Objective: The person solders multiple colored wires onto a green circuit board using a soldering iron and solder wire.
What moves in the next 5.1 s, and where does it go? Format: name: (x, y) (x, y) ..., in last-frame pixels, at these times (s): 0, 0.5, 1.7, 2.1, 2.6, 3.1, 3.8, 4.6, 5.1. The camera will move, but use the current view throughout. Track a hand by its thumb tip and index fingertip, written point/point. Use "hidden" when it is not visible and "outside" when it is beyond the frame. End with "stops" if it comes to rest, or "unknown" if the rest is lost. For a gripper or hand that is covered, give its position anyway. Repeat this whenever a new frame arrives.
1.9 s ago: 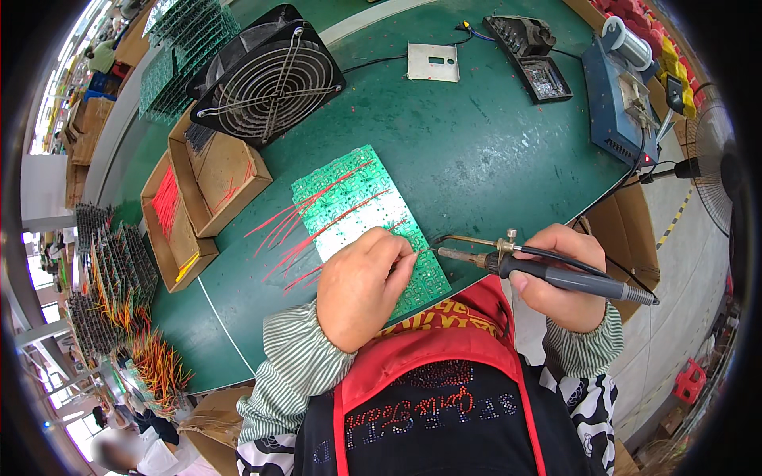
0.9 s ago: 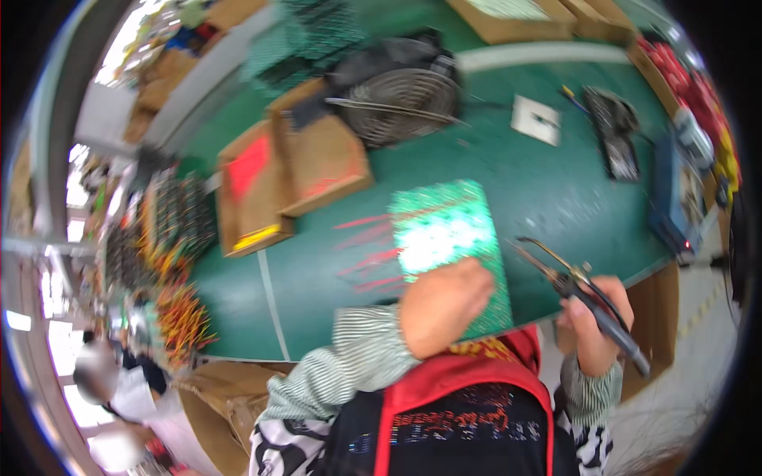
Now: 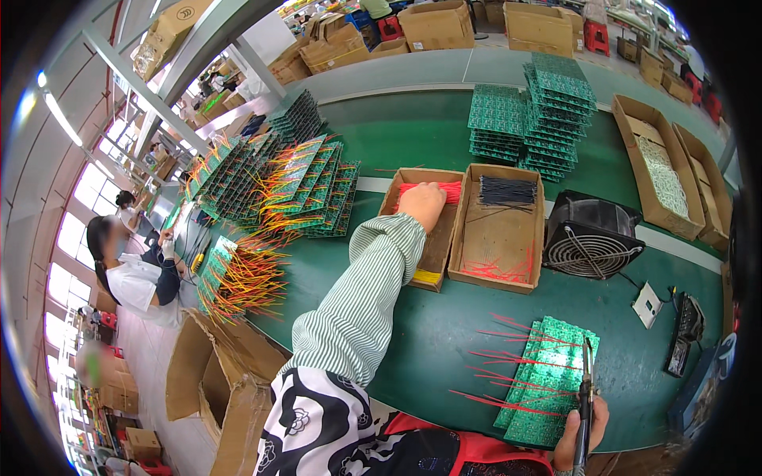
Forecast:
grey soldering iron with solder feeder: (586, 405) (584, 401) (594, 414) (605, 421) (597, 448) (570, 475) (566, 471) outside (580, 474)
small bunch of red wires: hidden (413, 183) (401, 208) (390, 224) (489, 380) (492, 416) (490, 418) (506, 421) (508, 421)
left hand: (434, 204)/(433, 200) (436, 206)/(432, 205) (421, 212)/(415, 217) (405, 238)/(401, 239) (492, 380)/(493, 375) (502, 422)/(499, 418) (502, 423)/(499, 419) (518, 427)/(516, 422) (517, 427)/(516, 422)
right hand: (574, 414)/(593, 397) (573, 408)/(587, 397) (578, 420)/(601, 404) (591, 426)/(612, 412) (583, 452)/(602, 441) (556, 473)/(570, 464) (550, 467)/(564, 458) (565, 473)/(577, 465) (568, 471)/(578, 464)

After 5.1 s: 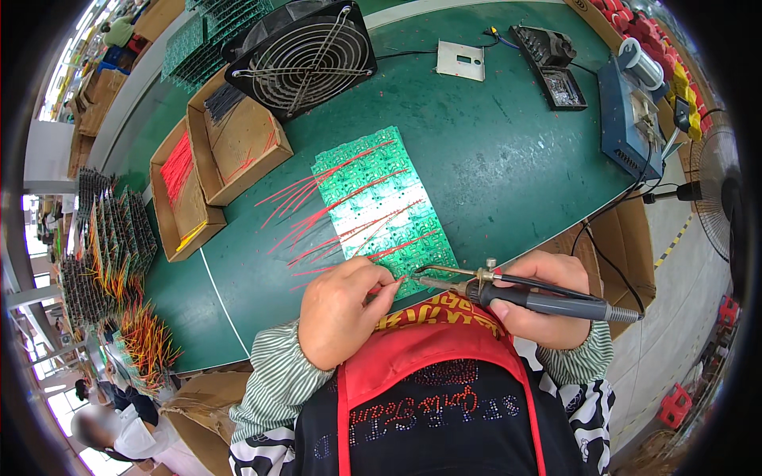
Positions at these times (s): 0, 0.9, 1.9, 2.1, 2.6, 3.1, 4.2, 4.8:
grey soldering iron with solder feeder: (522, 299) (536, 292) (549, 293) (543, 297) (542, 294) (563, 292) (562, 280) (534, 237)
small bunch of red wires: (374, 289) (391, 283) (399, 281) (397, 280) (392, 280) (391, 266) (409, 272) (374, 299)
left hand: (392, 288)/(385, 285) (411, 282)/(405, 280) (414, 281)/(408, 276) (407, 282)/(398, 277) (407, 283)/(399, 279) (401, 272)/(399, 264) (433, 271)/(429, 266) (198, 234)/(193, 228)
right hand: (497, 304)/(507, 287) (514, 299)/(522, 279) (527, 299)/(535, 280) (521, 301)/(529, 282) (519, 300)/(527, 282) (541, 301)/(548, 279) (545, 288)/(553, 265) (526, 246)/(532, 228)

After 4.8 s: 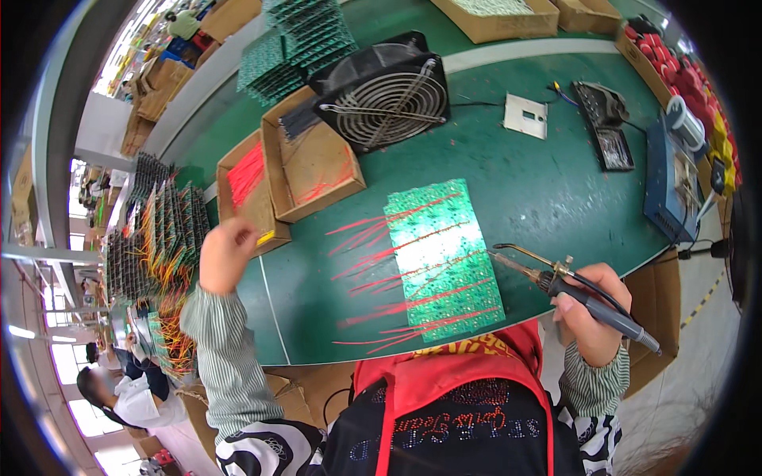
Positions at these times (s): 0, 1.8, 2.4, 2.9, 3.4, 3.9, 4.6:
grey soldering iron with solder feeder: (570, 293) (540, 249) (505, 236) (513, 232) (525, 229) (529, 223) (544, 225)
small bunch of yellow wires: hidden (369, 237) (375, 222) (366, 218) (392, 213) (393, 213) (417, 204)
left hand: (263, 242)/(259, 235) (370, 244)/(365, 237) (386, 228)/(380, 220) (376, 224)/(372, 216) (406, 219)/(400, 211) (407, 219)/(401, 212) (427, 211)/(422, 204)
right hand: (562, 300)/(569, 285) (518, 252)/(528, 233) (473, 238)/(480, 224) (483, 235)/(492, 220) (495, 231)/(503, 218) (502, 228)/(510, 216) (516, 224)/(524, 214)

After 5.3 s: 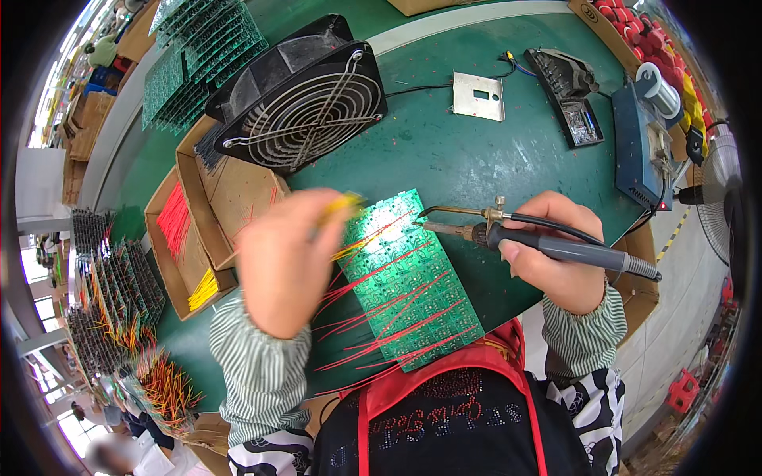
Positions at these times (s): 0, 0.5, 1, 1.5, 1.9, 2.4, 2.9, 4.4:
grey soldering iron with solder feeder: (536, 242) (542, 234) (547, 244) (522, 250) (526, 249) (521, 297) (491, 302) (508, 289)
small bunch of yellow wires: (337, 208) (384, 214) (383, 217) (360, 227) (359, 228) (285, 267) (334, 291) (362, 275)
left hand: (341, 215)/(332, 204) (396, 222)/(386, 210) (394, 227)/(383, 213) (374, 237)/(364, 227) (374, 239)/(364, 229) (293, 266)/(285, 260) (346, 294)/(339, 288) (373, 278)/(367, 275)
right hand: (508, 251)/(513, 232) (510, 240)/(515, 221) (520, 250)/(526, 230) (489, 256)/(497, 236) (494, 256)/(502, 236) (493, 304)/(504, 284) (458, 309)/(466, 289) (481, 297)/(488, 276)

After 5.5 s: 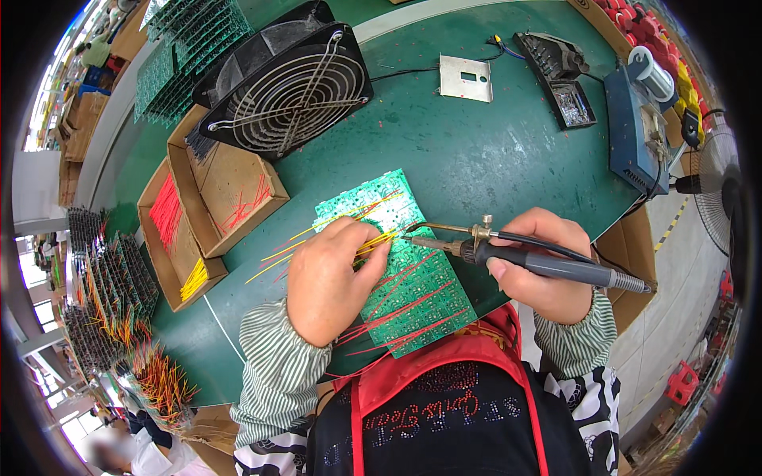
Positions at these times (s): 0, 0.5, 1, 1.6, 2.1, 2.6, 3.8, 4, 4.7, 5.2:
grey soldering iron with solder feeder: (524, 259) (546, 255) (544, 250) (553, 282) (515, 320) (490, 311) (516, 301) (529, 301) (535, 296) (553, 283)
small bunch of yellow wires: (371, 244) (318, 205) (311, 225) (303, 250) (346, 305) (344, 302) (359, 297) (358, 291) (385, 282) hidden
left hand: (382, 248)/(372, 244) (326, 218)/(317, 214) unknown
right hand: (495, 267)/(503, 244) (519, 263)/(525, 243) (518, 257)/(524, 238) (530, 290)/(539, 267) (485, 326)/(497, 306) (461, 318)/(470, 299) (489, 308)/(500, 288) (502, 306)/(512, 286) (509, 301)/(518, 279) (522, 292)/(530, 270)

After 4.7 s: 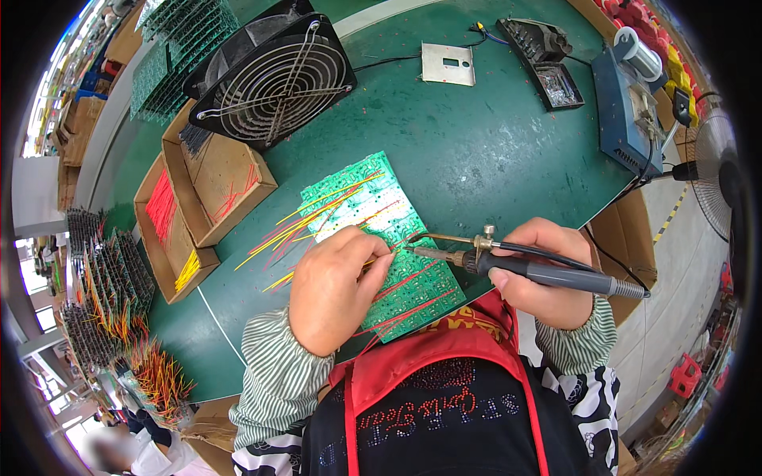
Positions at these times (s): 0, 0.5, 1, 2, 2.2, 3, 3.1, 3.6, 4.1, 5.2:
grey soldering iron with solder feeder: (525, 269) (543, 253) (519, 250) (413, 260) (412, 269) (532, 269) (550, 277) (550, 272) (544, 271) (544, 267)
small bunch of yellow wires: (371, 261) hidden hidden hidden hidden (340, 255) (366, 257) (392, 239) stops
left hand: (386, 260)/(379, 257) (381, 250)/(377, 245) (205, 241)/(194, 240) (194, 201)/(182, 200) (192, 198)/(180, 197) (331, 266)/(325, 258) (366, 262)/(358, 255) (402, 244)/(393, 237) stops
right hand: (498, 275)/(506, 253) (510, 263)/(517, 241) (485, 256)/(487, 230) (383, 268)/(384, 221) (379, 280)/(381, 233) (502, 281)/(516, 247) (519, 288)/(533, 255) (520, 277)/(530, 256) (513, 273)/(522, 252) (515, 272)/(524, 248)

